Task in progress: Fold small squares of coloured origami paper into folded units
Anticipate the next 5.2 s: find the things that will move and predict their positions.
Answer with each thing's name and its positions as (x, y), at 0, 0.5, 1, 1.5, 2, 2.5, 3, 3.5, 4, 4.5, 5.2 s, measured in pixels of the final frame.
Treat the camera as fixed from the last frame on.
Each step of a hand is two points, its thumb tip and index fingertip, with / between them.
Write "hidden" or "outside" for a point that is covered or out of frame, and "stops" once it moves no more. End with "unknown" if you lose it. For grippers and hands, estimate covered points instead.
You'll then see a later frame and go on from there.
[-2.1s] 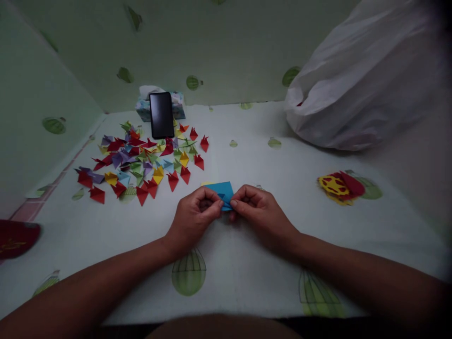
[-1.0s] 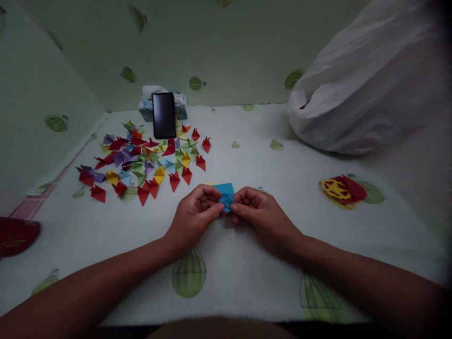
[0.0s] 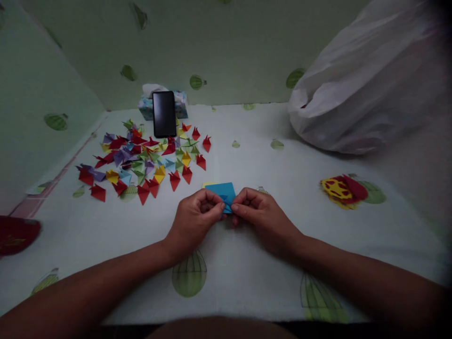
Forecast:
left hand: (227, 205)/(221, 206) (225, 206)/(220, 207) (226, 204)/(219, 206) (226, 203)/(220, 196) (230, 207)/(226, 202) (227, 203)/(217, 202) (229, 207)/(220, 207) (228, 206)/(219, 205) (230, 209)/(219, 207) (229, 205)/(226, 203) (229, 207)/(223, 200)
right hand: (229, 205)/(238, 210) (229, 206)/(236, 211) (227, 207)/(236, 208) (228, 208)/(238, 209) (226, 215)/(233, 214) (232, 202)/(234, 200) (231, 207)/(236, 205) (230, 206)/(234, 206) (231, 204)/(236, 211) (232, 202)/(241, 213) (232, 200)/(238, 211)

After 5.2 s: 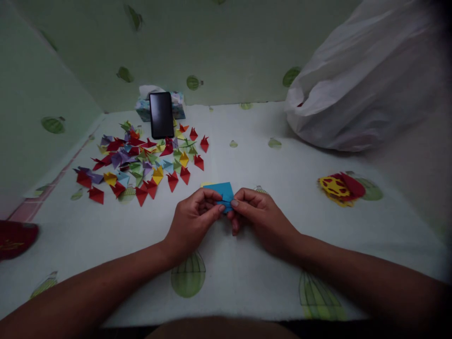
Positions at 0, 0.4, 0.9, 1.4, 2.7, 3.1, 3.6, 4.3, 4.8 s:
left hand: (227, 207)/(221, 200) (226, 206)/(219, 206) (225, 207)/(217, 207) (223, 207)/(217, 208) (227, 207)/(218, 200) (226, 205)/(220, 207) (226, 204)/(219, 205) (224, 205)/(217, 207) (226, 208)/(219, 210)
right hand: (229, 200)/(236, 211) (228, 204)/(233, 212) (227, 206)/(233, 216) (224, 208)/(232, 218) (226, 208)/(237, 216) (224, 210)/(235, 221) (224, 210)/(234, 221) (224, 211)/(233, 220) (225, 207)/(232, 220)

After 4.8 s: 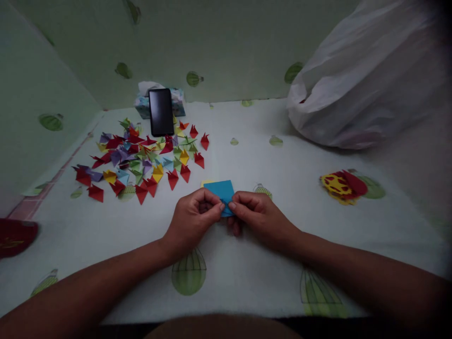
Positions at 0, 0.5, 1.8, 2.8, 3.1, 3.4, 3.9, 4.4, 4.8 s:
left hand: (226, 206)/(219, 208) (228, 204)/(218, 198) (230, 205)/(221, 212) (225, 198)/(217, 208) (220, 195)/(215, 205) (224, 197)/(217, 207) (226, 202)/(219, 207) (229, 205)/(225, 213) (227, 205)/(224, 211)
right hand: (226, 205)/(233, 219) (227, 205)/(233, 220) (227, 206)/(236, 220) (226, 204)/(234, 212) (232, 196)/(235, 209) (228, 202)/(234, 212) (230, 202)/(235, 207) (228, 208)/(233, 211) (228, 211)/(234, 215)

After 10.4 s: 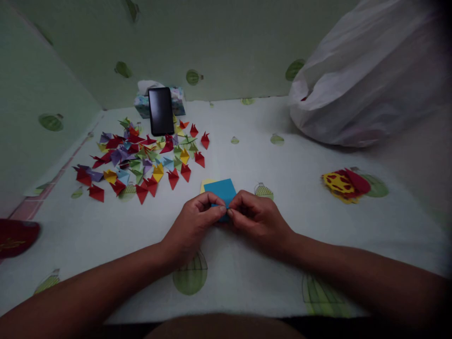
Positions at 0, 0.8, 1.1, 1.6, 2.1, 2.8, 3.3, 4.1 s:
small folded blue origami paper: (226, 212) (227, 206) (227, 206) (227, 200) (226, 200) (227, 206) stops
left hand: (227, 207)/(223, 208) (232, 204)/(227, 211) (230, 205)/(222, 213) (233, 209)/(224, 192) (225, 202)/(220, 196) (227, 204)/(219, 207) (230, 206)/(220, 194) (225, 204)/(221, 205)
right hand: (229, 212)/(234, 218) (233, 201)/(237, 211) (233, 201)/(236, 210) (232, 196)/(237, 205) (228, 202)/(235, 209) stops

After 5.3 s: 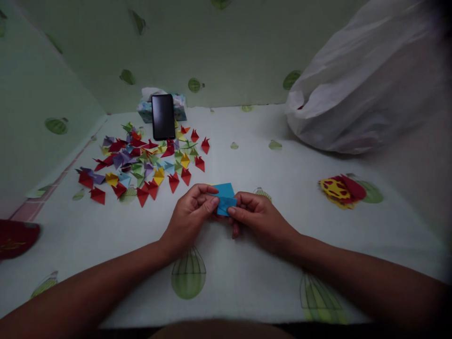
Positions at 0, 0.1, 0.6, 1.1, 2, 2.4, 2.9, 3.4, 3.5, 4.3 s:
left hand: (221, 198)/(218, 194) (226, 202)/(222, 205) (227, 206)/(221, 214) (225, 206)/(219, 216) (220, 200)/(218, 207) (219, 199)/(220, 203) (225, 205)/(215, 214) (219, 202)/(221, 190) (221, 207)/(227, 202) (226, 211)/(221, 207)
right hand: (225, 209)/(234, 216) (225, 210)/(234, 217) (223, 215)/(232, 222) (224, 213)/(230, 221) (225, 210)/(235, 218) (225, 209)/(236, 219) (227, 207)/(237, 216) (232, 202)/(240, 211) (231, 204)/(238, 213) (227, 212)/(232, 212)

